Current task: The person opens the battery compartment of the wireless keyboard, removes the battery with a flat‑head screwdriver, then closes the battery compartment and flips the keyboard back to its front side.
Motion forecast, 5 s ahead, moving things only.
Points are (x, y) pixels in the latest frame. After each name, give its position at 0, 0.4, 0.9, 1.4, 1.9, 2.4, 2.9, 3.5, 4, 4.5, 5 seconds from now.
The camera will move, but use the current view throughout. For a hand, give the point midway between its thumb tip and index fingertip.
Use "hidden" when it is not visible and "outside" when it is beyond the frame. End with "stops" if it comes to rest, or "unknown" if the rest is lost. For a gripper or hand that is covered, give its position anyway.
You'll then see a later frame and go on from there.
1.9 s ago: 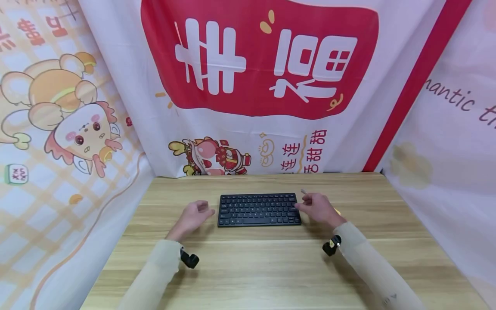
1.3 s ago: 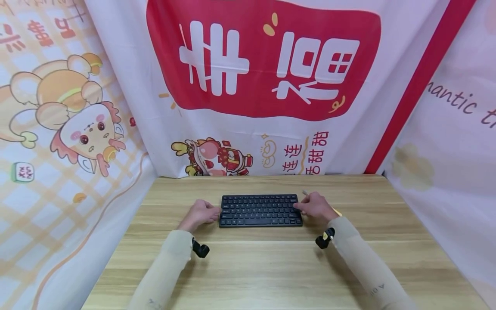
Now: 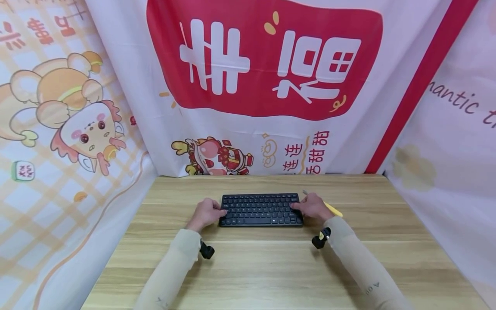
black wireless keyboard: (261, 210) (262, 208) (260, 206) (259, 206) (256, 204) (250, 194) (252, 167) (236, 181) (237, 185) (251, 192) (258, 208)
left hand: (220, 211) (234, 204) (258, 209) (267, 210) (263, 206) (252, 192) (243, 173) (225, 177) (223, 181) (208, 180) (215, 207)
right hand: (293, 208) (293, 204) (293, 202) (293, 201) (291, 198) (290, 186) (282, 194) (264, 206) (266, 202) (286, 198) (293, 205)

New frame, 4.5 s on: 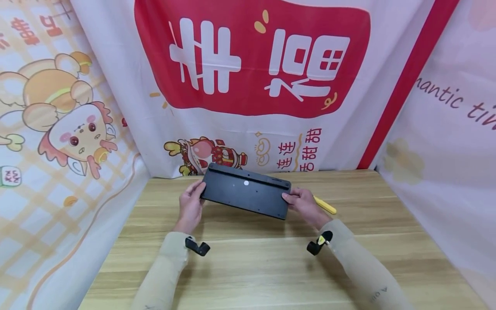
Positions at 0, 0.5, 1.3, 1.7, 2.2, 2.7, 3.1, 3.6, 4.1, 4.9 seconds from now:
black wireless keyboard: (246, 191) (252, 207) (254, 213) stops
small black battery cover: hidden (283, 190) (282, 198) (281, 198) (281, 199) (281, 199) stops
left hand: (202, 180) (209, 207) (213, 215) (213, 215) (213, 215) (213, 205) (214, 201) stops
right hand: (280, 196) (287, 202) (285, 209) (286, 210) (286, 211) (284, 201) (278, 198) (274, 200) stops

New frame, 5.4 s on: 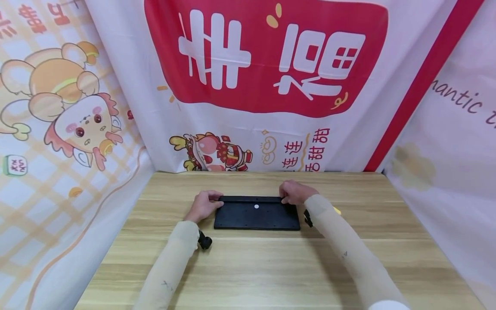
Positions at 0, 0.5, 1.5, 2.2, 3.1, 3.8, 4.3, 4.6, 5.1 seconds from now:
yellow-handled screwdriver: (337, 210) (337, 210) (337, 210) (337, 210) (337, 210) (337, 210) (337, 210) (337, 210) (320, 207)
right hand: (278, 201) (279, 200) (279, 199) (284, 198) (286, 190) (284, 191) (294, 186) (307, 190) (319, 203)

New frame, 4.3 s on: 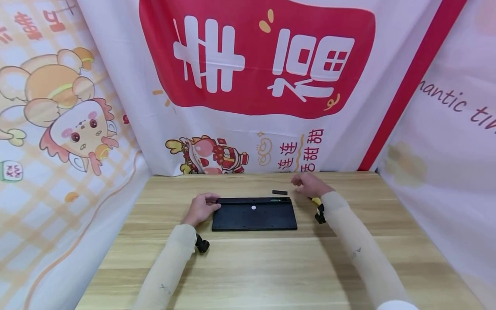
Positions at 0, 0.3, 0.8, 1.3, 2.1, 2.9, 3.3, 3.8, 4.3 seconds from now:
yellow-handled screwdriver: (317, 201) (317, 201) (313, 203) (315, 200) (316, 195) (294, 185) (288, 185) (281, 183) (287, 182)
right hand: (290, 186) (303, 189) (314, 202) (313, 205) (314, 199) (297, 190) (295, 191) (285, 188) (284, 188)

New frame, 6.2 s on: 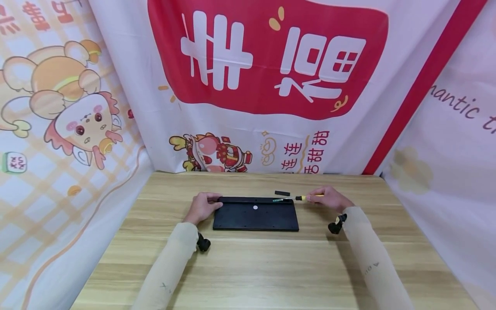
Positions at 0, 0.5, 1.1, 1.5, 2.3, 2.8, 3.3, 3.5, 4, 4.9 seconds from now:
yellow-handled screwdriver: (308, 196) (307, 199) (322, 196) (321, 195) (325, 202) (333, 205) stops
right hand: (302, 198) (303, 198) (315, 192) (316, 193) (314, 200) (303, 192) (282, 199) (278, 202) (278, 202) (283, 197)

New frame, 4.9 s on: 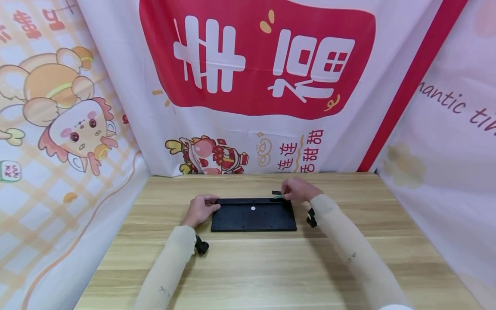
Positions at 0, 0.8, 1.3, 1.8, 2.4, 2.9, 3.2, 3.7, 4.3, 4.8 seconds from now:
small green battery: (278, 196) (264, 188) (262, 193) stops
right hand: (280, 197) (265, 189) (261, 194) (262, 193) (275, 184) (278, 191) (279, 193) (281, 194) (281, 192) (276, 197)

